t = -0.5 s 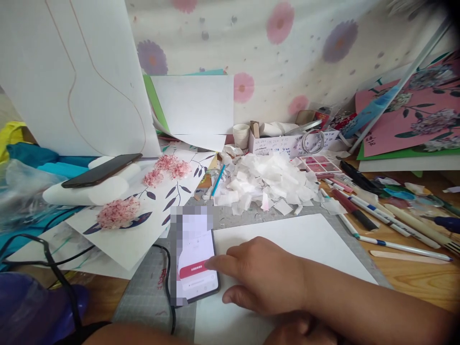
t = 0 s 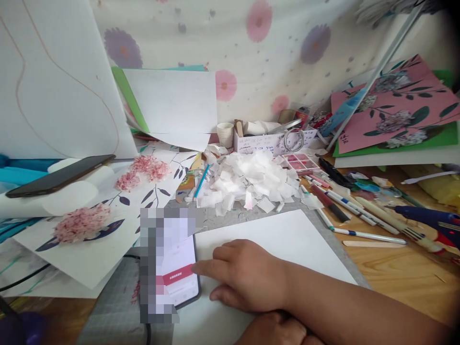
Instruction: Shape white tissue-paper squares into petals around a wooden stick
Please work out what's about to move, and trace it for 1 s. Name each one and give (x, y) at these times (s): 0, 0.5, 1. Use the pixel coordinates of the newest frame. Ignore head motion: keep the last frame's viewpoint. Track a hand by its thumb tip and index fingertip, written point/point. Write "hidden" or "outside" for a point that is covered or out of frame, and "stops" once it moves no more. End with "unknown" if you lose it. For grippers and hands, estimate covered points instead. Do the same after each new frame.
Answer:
right hand: (210, 304)/(192, 269) (236, 223)/(229, 208) (300, 164)/(288, 170)

